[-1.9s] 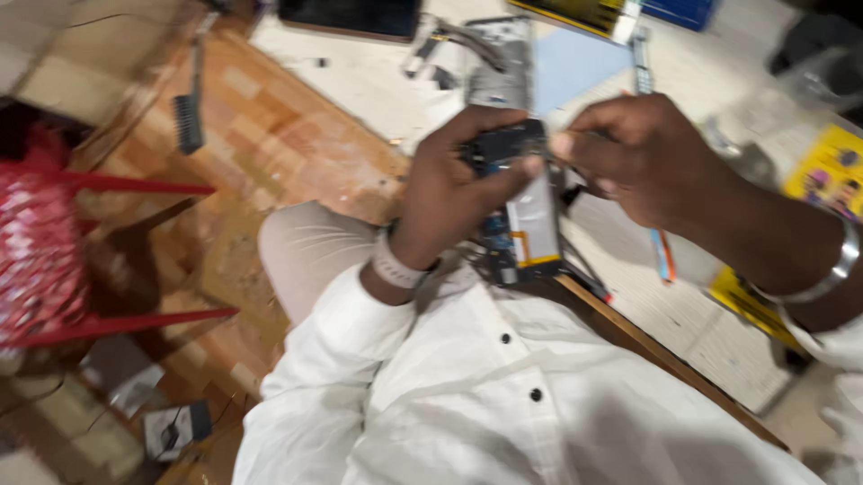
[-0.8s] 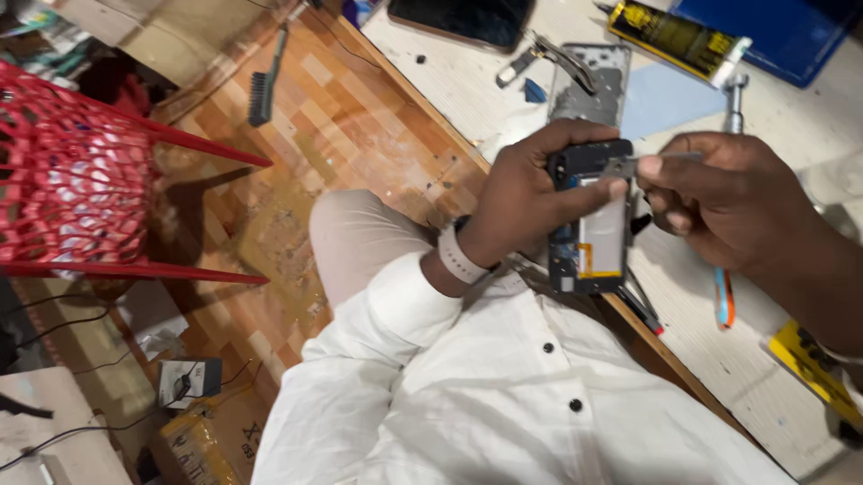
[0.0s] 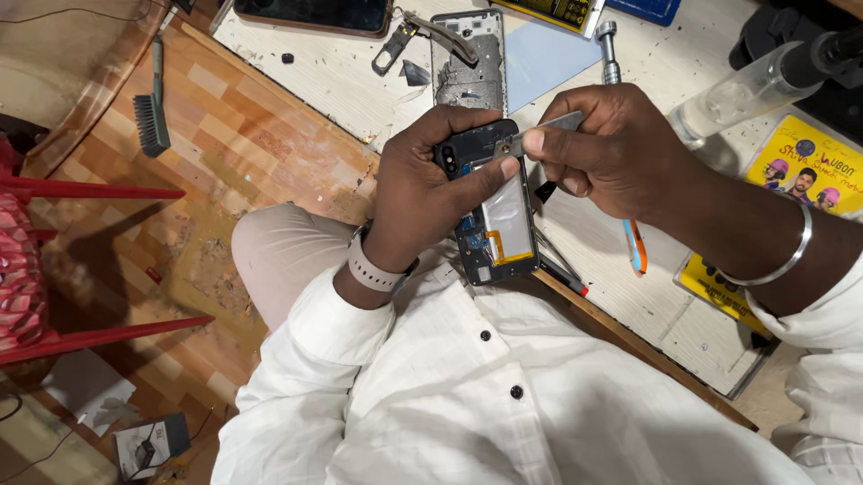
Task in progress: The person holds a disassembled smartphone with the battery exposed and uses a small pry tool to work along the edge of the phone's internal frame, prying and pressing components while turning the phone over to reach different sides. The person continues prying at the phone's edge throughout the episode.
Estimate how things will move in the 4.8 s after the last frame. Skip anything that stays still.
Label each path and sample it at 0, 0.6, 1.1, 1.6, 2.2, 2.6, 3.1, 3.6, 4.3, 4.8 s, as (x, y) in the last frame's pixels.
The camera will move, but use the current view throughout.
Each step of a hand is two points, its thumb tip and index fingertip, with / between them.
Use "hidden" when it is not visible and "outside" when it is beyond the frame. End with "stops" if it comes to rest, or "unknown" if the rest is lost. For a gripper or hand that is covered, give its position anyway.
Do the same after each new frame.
flat metal pry blade: (537, 135) (534, 122) (534, 129) (532, 132) (531, 129) (536, 124) (530, 132) (550, 103) (562, 126) (579, 124)
left hand: (512, 166)/(497, 122) (515, 153)/(494, 101) (513, 153)/(493, 110) (507, 157)/(490, 114) (508, 154)/(490, 112) (516, 150)/(494, 104) (507, 151)/(495, 115) (504, 143)/(486, 93) (499, 136)/(488, 98) (499, 134)/(488, 96)
right hand: (537, 139)/(543, 151) (547, 116)/(551, 127) (549, 119)/(553, 139) (536, 132)/(535, 142) (540, 129)/(540, 139) (542, 121)/(545, 135) (535, 130)/(539, 145) (555, 105)/(563, 122) (551, 140)/(556, 131) (557, 138)/(566, 122)

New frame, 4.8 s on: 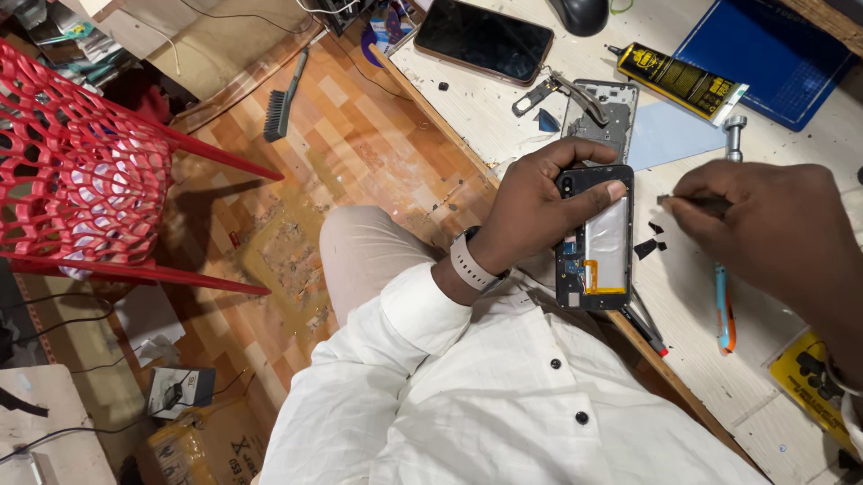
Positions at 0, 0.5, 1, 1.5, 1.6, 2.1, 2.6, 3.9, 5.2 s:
flat metal pry blade: (693, 202) (696, 195) (699, 188) (691, 186) (688, 180) (654, 185) (653, 187) (658, 176) (690, 185)
left hand: (619, 192)/(614, 158) (616, 191)/(612, 159) (611, 202)/(612, 165) (610, 204)/(608, 170) (609, 205)/(606, 172) (608, 209)/(609, 170) (607, 209)/(610, 167) (612, 195)/(599, 138) (615, 222)/(625, 203)
right hand: (668, 210)/(680, 198) (694, 223)/(674, 207) (676, 198)/(678, 183) (683, 189)/(681, 165) (674, 186)/(667, 171) (651, 193)/(645, 184) (647, 194)/(647, 191) (655, 182)/(649, 181) (666, 191)/(666, 176)

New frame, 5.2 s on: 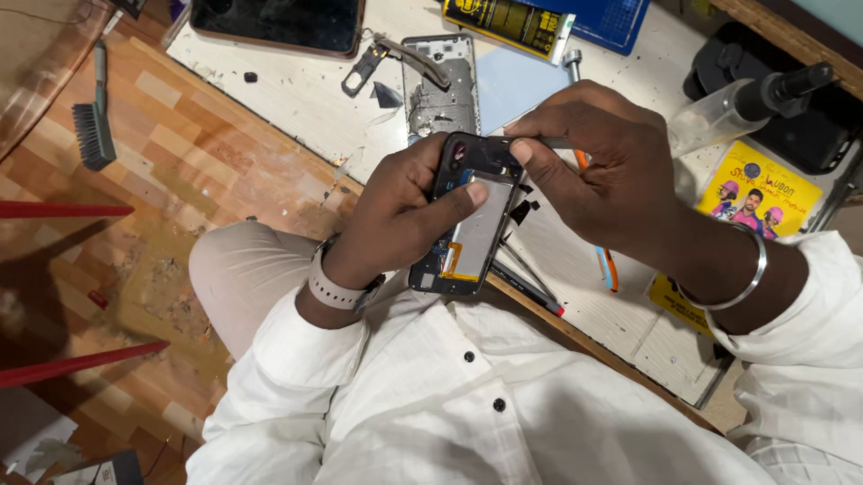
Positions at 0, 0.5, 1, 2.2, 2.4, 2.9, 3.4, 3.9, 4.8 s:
flat metal pry blade: (539, 140) (525, 156) (509, 163) (498, 155) (497, 155) (491, 163) (494, 162) stops
left hand: (482, 193)/(487, 169) (466, 170)/(477, 148) (471, 173)/(476, 144) (480, 173)/(474, 143) (478, 169)/(471, 148) (478, 167)/(465, 107) (480, 171)/(465, 113) (483, 179)/(463, 108) (484, 167)/(462, 110)
right hand: (519, 152)/(515, 135) (510, 161)/(524, 147) (504, 185)/(508, 155) (494, 173)/(501, 155) (493, 177)/(500, 157) (487, 182)/(494, 161) (490, 178)/(499, 159) (493, 178)/(502, 160) (498, 173)/(503, 154)

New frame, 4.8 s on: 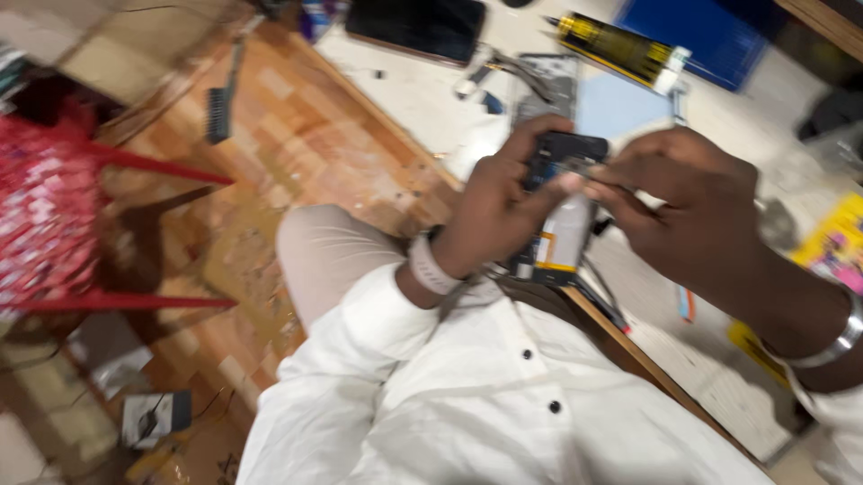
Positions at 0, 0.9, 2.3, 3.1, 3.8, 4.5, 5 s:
flat metal pry blade: (593, 174) (604, 158) (597, 160) (588, 166) (587, 168) (600, 163) (621, 144)
right hand: (589, 187)/(599, 169) (609, 162)/(608, 184) (621, 149)/(619, 181) (607, 167)/(612, 199) (601, 168)/(601, 198) (603, 170)/(604, 186) (628, 152)/(628, 147)

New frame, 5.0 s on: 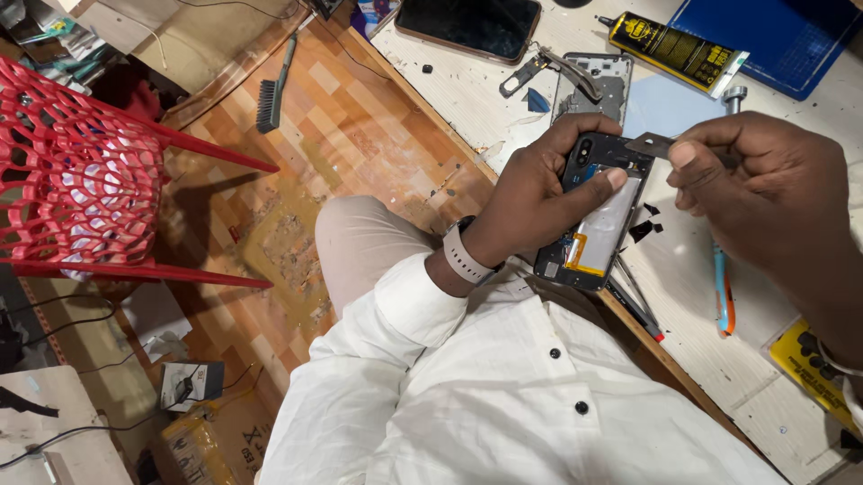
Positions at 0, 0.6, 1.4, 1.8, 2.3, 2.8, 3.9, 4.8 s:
opened black smartphone with exposed battery: (593, 212) (596, 223) (589, 227) (591, 229) (591, 233) (591, 222) (593, 196) (593, 200)
flat metal pry blade: (669, 148) (677, 153) (653, 147) (647, 155) (644, 152) (660, 138) (676, 186) (701, 164)
left hand: (620, 181)/(618, 131) (605, 206)/(627, 136) (610, 206)/(632, 133) (612, 207)/(635, 134) (609, 211)/(636, 150) (609, 205)/(639, 142) (596, 169)/(603, 108) (598, 175)/(609, 112)
right hand: (676, 157)/(676, 153) (629, 193)/(657, 148) (629, 177)/(636, 168) (639, 184)/(637, 167) (638, 183)/(645, 173) (644, 172)/(655, 162) (662, 213)/(674, 202) (688, 176)/(696, 163)

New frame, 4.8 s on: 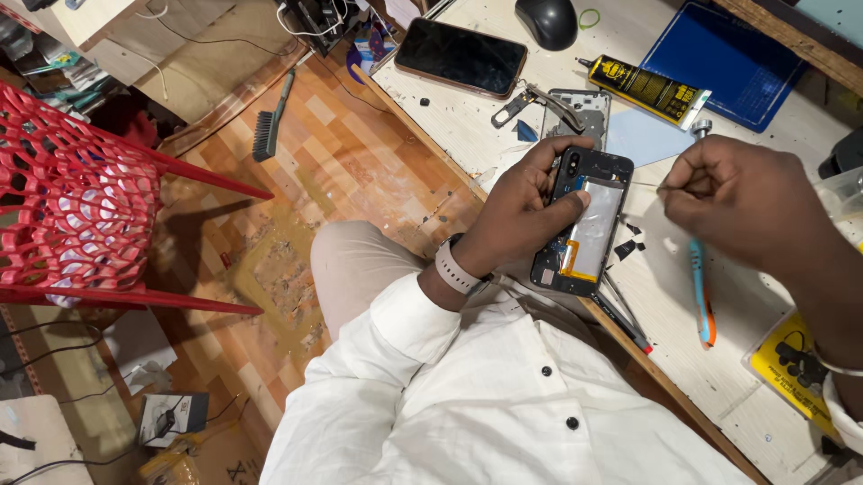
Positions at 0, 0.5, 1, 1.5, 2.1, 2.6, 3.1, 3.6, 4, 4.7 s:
opened black smartphone with exposed battery: (581, 222) (581, 223) (581, 224) (578, 231) (577, 238) (572, 243) (571, 245) (589, 226) (612, 239) (612, 246)
flat metal pry blade: (678, 190) (673, 169) (678, 157) (667, 172) (657, 185) (644, 187) (640, 188) (652, 168) (653, 162) (653, 181)
left hand: (585, 200)/(593, 143) (585, 201)/(593, 145) (583, 206)/(592, 148) (583, 211)/(587, 190) (580, 215)/(594, 171) (577, 222)/(596, 177) (577, 220)/(597, 181) (592, 209)/(600, 184) (614, 220)/(607, 204) (610, 232)/(605, 214)
right hand: (667, 200)/(674, 189) (663, 184)/(680, 183) (670, 165)/(675, 138) (652, 177)/(651, 165) (642, 188)/(644, 177) (636, 191)/(634, 185) (641, 195)/(638, 192) (648, 172)/(644, 171) (648, 169)/(647, 167) (641, 189)/(646, 185)

